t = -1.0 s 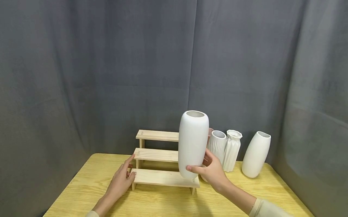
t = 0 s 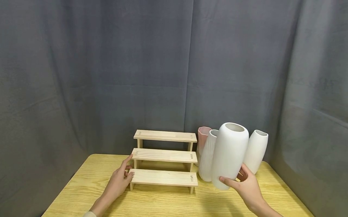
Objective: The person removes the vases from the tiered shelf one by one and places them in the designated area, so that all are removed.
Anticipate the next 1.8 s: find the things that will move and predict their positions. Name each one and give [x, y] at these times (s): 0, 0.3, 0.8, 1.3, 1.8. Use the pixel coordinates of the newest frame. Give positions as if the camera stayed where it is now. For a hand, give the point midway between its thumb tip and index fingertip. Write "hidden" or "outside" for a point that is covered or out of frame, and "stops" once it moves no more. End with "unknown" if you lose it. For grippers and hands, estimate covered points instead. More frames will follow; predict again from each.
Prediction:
large smooth white vase: [229, 156] [239, 158] [250, 157] [245, 158] [241, 159]
right hand: [223, 164] [232, 166] [241, 163] [237, 164] [234, 166]

